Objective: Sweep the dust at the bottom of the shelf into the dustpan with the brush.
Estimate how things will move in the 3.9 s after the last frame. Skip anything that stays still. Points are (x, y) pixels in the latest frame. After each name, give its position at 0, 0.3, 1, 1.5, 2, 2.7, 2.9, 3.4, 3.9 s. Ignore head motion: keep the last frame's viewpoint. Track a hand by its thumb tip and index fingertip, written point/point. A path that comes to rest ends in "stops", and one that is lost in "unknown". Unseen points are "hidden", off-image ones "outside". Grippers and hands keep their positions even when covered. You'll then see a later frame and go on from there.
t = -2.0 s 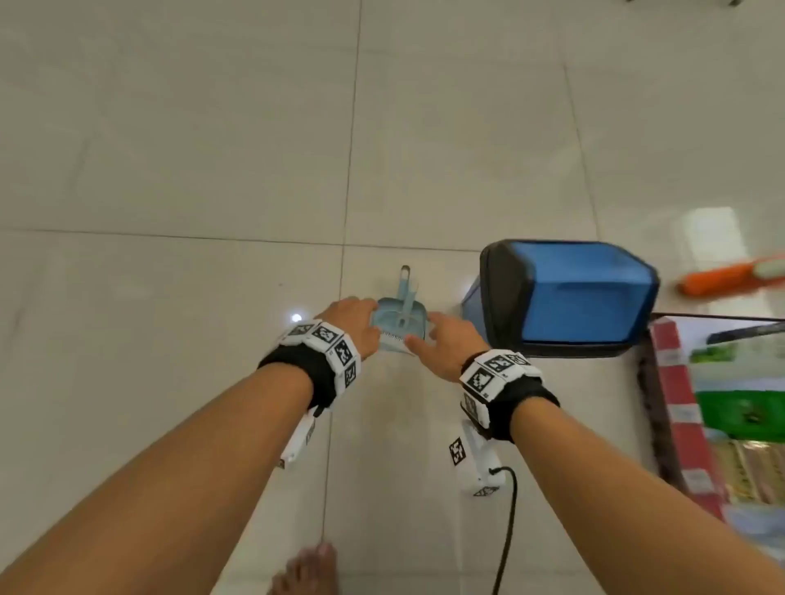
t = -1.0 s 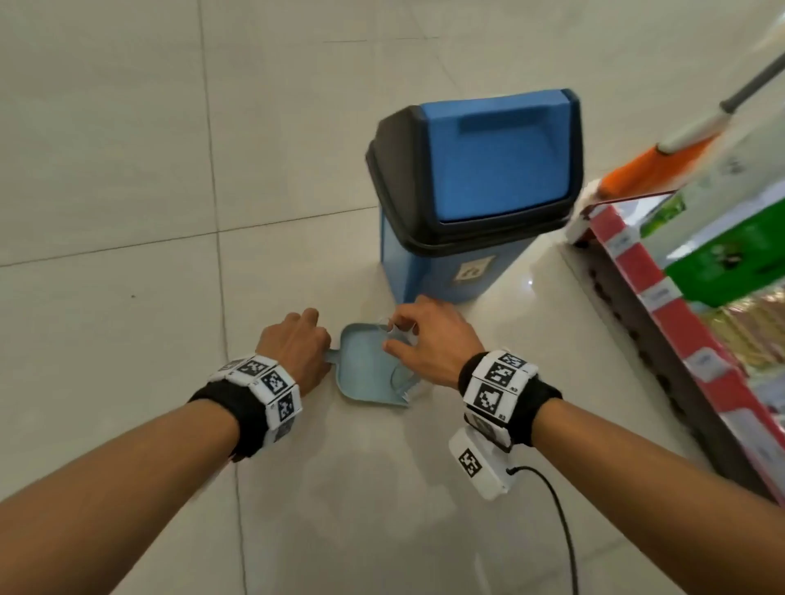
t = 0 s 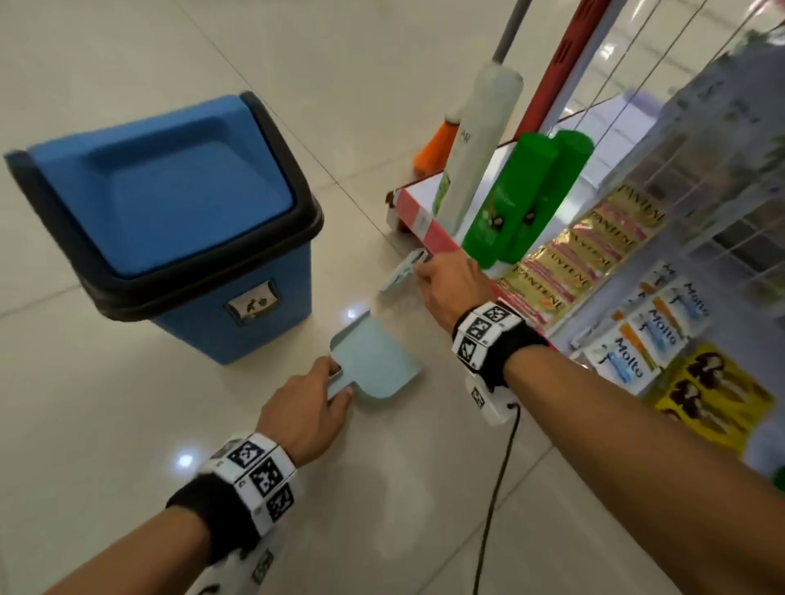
small light blue dustpan: (372, 358) (380, 338) (364, 358) (365, 374) (366, 380) (381, 384) (385, 387) (384, 400) (380, 413)
small light blue hand brush: (406, 270) (398, 249) (379, 262) (397, 285) (447, 340) (471, 325) (426, 297) (439, 323) (486, 367)
left hand: (351, 384)/(338, 365) (362, 362)/(354, 351) (344, 383)/(336, 367) (345, 404)/(337, 391) (348, 408)/(337, 392) (361, 410)/(348, 390) (365, 414)/(351, 392) (361, 425)/(351, 415) (357, 439)/(348, 426)
right hand: (429, 273)/(420, 283) (419, 258)/(417, 264) (405, 261)/(407, 271) (424, 285)/(427, 297) (465, 327)/(470, 336) (481, 323)/(488, 332) (451, 299)/(454, 306) (466, 326)/(464, 329) (512, 363)/(501, 353)

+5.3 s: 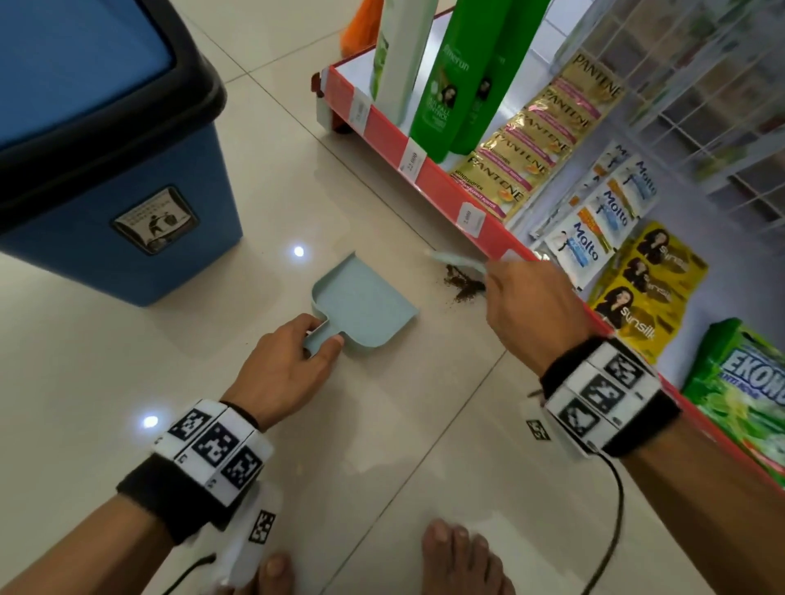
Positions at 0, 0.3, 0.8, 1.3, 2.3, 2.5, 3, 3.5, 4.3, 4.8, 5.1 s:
small light blue dustpan: (361, 303) (362, 306) (370, 317) (347, 305) (327, 260) (321, 273) (340, 304) (345, 305) (378, 348) (387, 377) (395, 376)
small light blue hand brush: (462, 263) (430, 242) (446, 259) (461, 289) (340, 170) (338, 168) (371, 203) (464, 288) (448, 265) (525, 335) (437, 307)
left hand: (337, 332)/(329, 341) (339, 332)/(329, 342) (346, 342)/(336, 352) (329, 332)/(318, 342) (309, 285)/(305, 298) (305, 298)/(299, 311) (320, 329)/(314, 337) (324, 333)/(315, 342) (351, 372)/(339, 382) (360, 413)/(355, 414) (371, 411)/(363, 415)
right hand: (488, 277)/(486, 284) (454, 262)/(456, 264) (484, 273)/(474, 267) (488, 283)/(484, 297) (374, 179)/(367, 186) (372, 173)/(368, 180) (401, 201)/(400, 210) (495, 290)/(497, 308) (492, 271)/(478, 267) (571, 344)/(553, 335) (476, 318)/(456, 306)

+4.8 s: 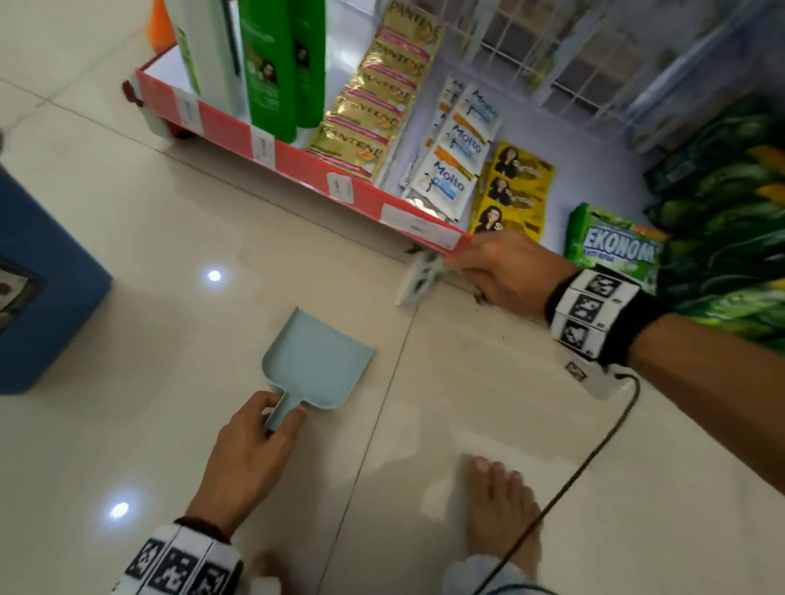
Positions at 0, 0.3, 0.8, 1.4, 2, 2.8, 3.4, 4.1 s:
small light blue dustpan: (314, 361) (321, 357) (319, 379) (363, 335) (362, 331) (354, 332) (395, 334) (394, 349)
small light blue hand brush: (422, 276) (337, 279) (389, 279) (401, 256) (439, 278) (405, 266) (460, 303) (449, 281)
left hand: (299, 403)/(295, 406) (309, 397)/(304, 404) (308, 422)/(299, 442) (349, 371)/(338, 389) (348, 366)/(340, 384) (342, 368)/(334, 386) (382, 365)/(366, 382) (380, 385)/(374, 405)
right hand: (459, 270)/(444, 267) (374, 277)/(355, 273) (441, 284)/(417, 274) (435, 274)/(420, 264) (473, 283)/(468, 294) (441, 273)/(436, 279) (494, 305)/(492, 317) (484, 294)/(471, 289)

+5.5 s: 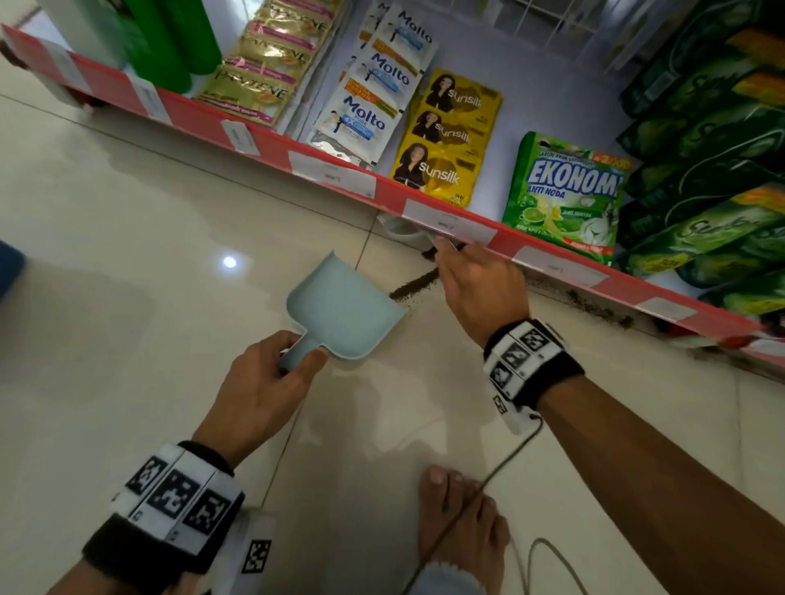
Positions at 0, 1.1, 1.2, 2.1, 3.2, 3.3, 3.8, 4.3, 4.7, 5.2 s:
small light blue dustpan: (342, 309) (338, 316) (344, 316) (452, 321) (422, 327) (420, 325) (420, 329) (408, 325) (404, 331) (430, 336)
small light blue hand brush: (407, 232) (489, 286) (520, 296) (635, 334) (626, 330) (601, 325) (581, 319) (607, 317) (534, 294) (529, 288)
left hand: (323, 346)/(306, 369) (315, 355)/(306, 371) (321, 356)/(311, 370) (418, 348)/(408, 355) (395, 363)/(385, 378) (395, 362)/(385, 376) (393, 361)/(384, 373) (381, 358)/(369, 373) (376, 363)/(363, 376) (402, 368)/(392, 379)
right hand: (447, 259)/(440, 239) (524, 324)/(518, 304) (555, 332)/(551, 310) (635, 342)/(636, 332) (628, 335)/(627, 338) (604, 339)/(601, 333) (586, 334)/(581, 328) (606, 330)/(609, 325) (545, 315)/(537, 294) (540, 310)/(525, 283)

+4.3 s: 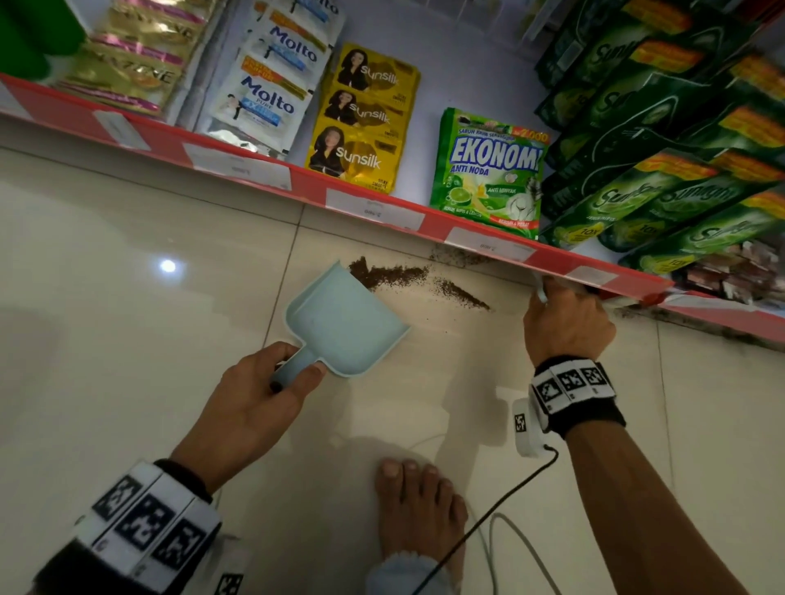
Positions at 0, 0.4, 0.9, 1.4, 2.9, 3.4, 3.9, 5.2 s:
small light blue dustpan: (343, 323) (340, 329) (369, 331) (369, 320) (330, 325) (298, 323) (282, 324) (278, 337)
small light blue hand brush: (541, 288) (472, 273) (467, 268) (527, 295) (457, 298) (425, 277) (388, 271) (351, 258)
left hand: (318, 361)/(306, 378) (313, 367)/(301, 382) (343, 367)/(334, 380) (345, 355)/(333, 373) (294, 360)/(279, 382) (276, 364)/(264, 385) (261, 365)/(250, 390) (255, 379)/(242, 407)
right hand: (542, 301)/(544, 296) (484, 293)/(475, 273) (478, 289)/(463, 263) (541, 325)/(535, 309) (475, 314)/(459, 287) (452, 297)/(431, 270) (410, 281)/(387, 256) (371, 265)/(338, 246)

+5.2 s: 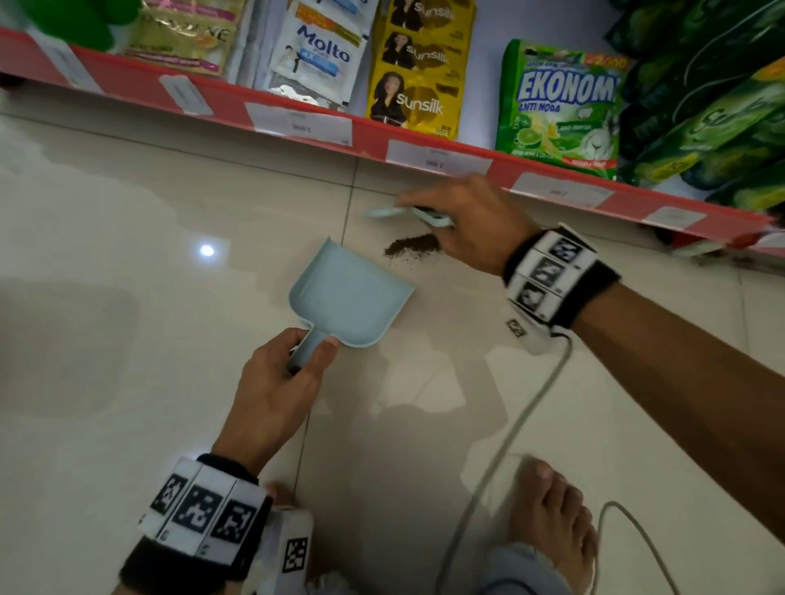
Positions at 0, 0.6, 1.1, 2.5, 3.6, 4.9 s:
small light blue dustpan: (348, 296) (354, 322) (372, 317) (390, 313) (373, 313) (388, 313)
small light blue hand brush: (413, 213) (453, 241) (508, 253) (567, 227) (473, 264) (554, 230)
left hand: (330, 337)/(320, 364) (334, 362)/(319, 391) (350, 356)/(339, 379) (368, 350)/(356, 370) (352, 353)/(338, 378) (365, 352)/(352, 374)
right hand: (434, 219)/(399, 202) (487, 245)/(452, 231) (538, 260)/(503, 243) (580, 243)/(576, 240) (505, 272)/(464, 247) (575, 259)/(551, 222)

